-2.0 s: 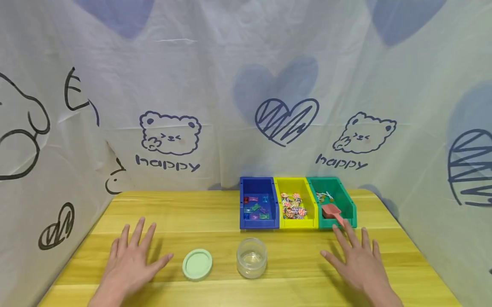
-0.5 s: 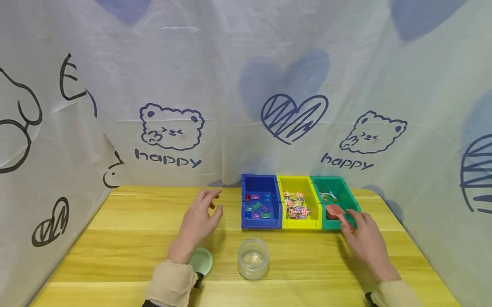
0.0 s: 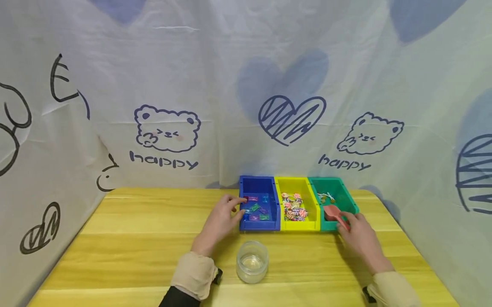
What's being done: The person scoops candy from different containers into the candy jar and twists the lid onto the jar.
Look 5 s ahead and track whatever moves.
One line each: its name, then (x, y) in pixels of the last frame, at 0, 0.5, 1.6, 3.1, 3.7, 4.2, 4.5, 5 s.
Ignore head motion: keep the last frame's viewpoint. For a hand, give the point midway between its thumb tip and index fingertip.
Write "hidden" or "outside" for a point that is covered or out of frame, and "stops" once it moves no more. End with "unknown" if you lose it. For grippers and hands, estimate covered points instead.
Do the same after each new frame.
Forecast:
pink plastic scoop: (334, 213) (334, 213) (338, 206) (331, 197) (335, 192) (333, 191) (329, 191) (325, 192)
right hand: (334, 216) (336, 213) (333, 200) (328, 193) (335, 190) (336, 187) (332, 186) (326, 187)

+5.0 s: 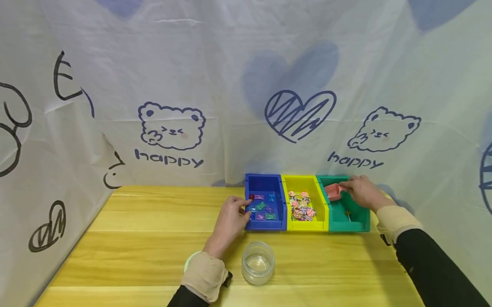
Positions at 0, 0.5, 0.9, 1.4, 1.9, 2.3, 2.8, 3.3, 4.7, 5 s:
pink plastic scoop: (334, 191) (335, 194) (336, 195) (337, 195) (339, 192) (338, 190) (336, 189) (339, 188) (340, 184) (337, 181)
bunch of orange and blue mini lollipops: hidden hidden hidden (330, 197) (331, 193) (329, 192) (328, 190) (330, 186) (335, 181) (333, 179)
right hand: (335, 186) (333, 187) (335, 189) (340, 189) (343, 189) (342, 188) (342, 186) (344, 186) (350, 187) (346, 184)

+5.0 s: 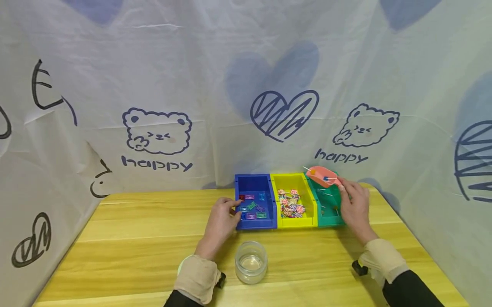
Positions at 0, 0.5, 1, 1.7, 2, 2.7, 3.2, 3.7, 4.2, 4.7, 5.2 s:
pink plastic scoop: (324, 177) (309, 180) (284, 195) (268, 213) (266, 224) (268, 235) (266, 241) (266, 242) (268, 240) (272, 229) (278, 213)
bunch of orange and blue mini lollipops: (321, 176) (310, 180) (285, 196) (269, 214) (268, 225) (268, 237) (254, 252) (251, 262) stops
left hand: (240, 205) (240, 205) (237, 202) (231, 203) (231, 215) (244, 244) (247, 251) (246, 252) (246, 252) (245, 251) (245, 235)
right hand: (333, 180) (320, 182) (297, 194) (282, 207) (279, 213) (280, 224) (276, 230) (274, 232) (277, 230) (283, 221) (291, 207)

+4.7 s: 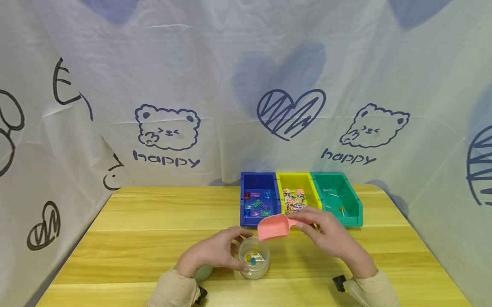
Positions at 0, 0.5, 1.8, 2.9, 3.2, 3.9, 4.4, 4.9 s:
pink plastic scoop: (276, 226) (282, 210) (303, 196) (309, 203) (306, 205) (307, 209) stops
left hand: (249, 247) (249, 231) (242, 198) stops
right hand: (287, 218) (295, 205) (314, 194) (310, 194) (307, 196) (308, 198) (308, 202) (310, 203)

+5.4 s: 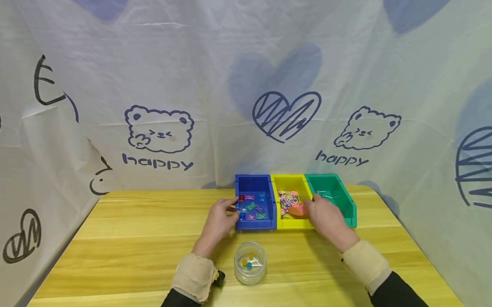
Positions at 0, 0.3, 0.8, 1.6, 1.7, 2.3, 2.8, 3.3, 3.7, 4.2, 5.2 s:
pink plastic scoop: (298, 210) (299, 209) (297, 209) (299, 207) (298, 207) (294, 199) (293, 197) (291, 192) (290, 192) (290, 196) (290, 198)
right hand: (305, 204) (305, 205) (303, 204) (300, 205) (300, 204) (298, 194) (297, 193) (295, 186) (295, 186) (294, 188) (295, 190)

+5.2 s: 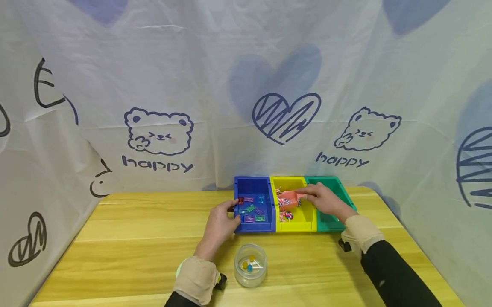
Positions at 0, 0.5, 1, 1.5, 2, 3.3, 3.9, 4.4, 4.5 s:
pink plastic scoop: (290, 200) (290, 199) (291, 199) (292, 197) (294, 196) (280, 204) (276, 215) (278, 226) (278, 228)
bunch of swirl lollipop candies: (284, 202) (284, 202) (284, 200) (284, 198) (286, 195) (272, 203) (268, 217) (270, 229) (270, 230)
left hand: (238, 205) (238, 205) (238, 205) (238, 205) (238, 205) (236, 201) (232, 191) (232, 193) (233, 200)
right hand: (295, 191) (298, 192) (299, 193) (300, 192) (304, 192) (294, 199) (290, 210) (289, 216) (288, 217)

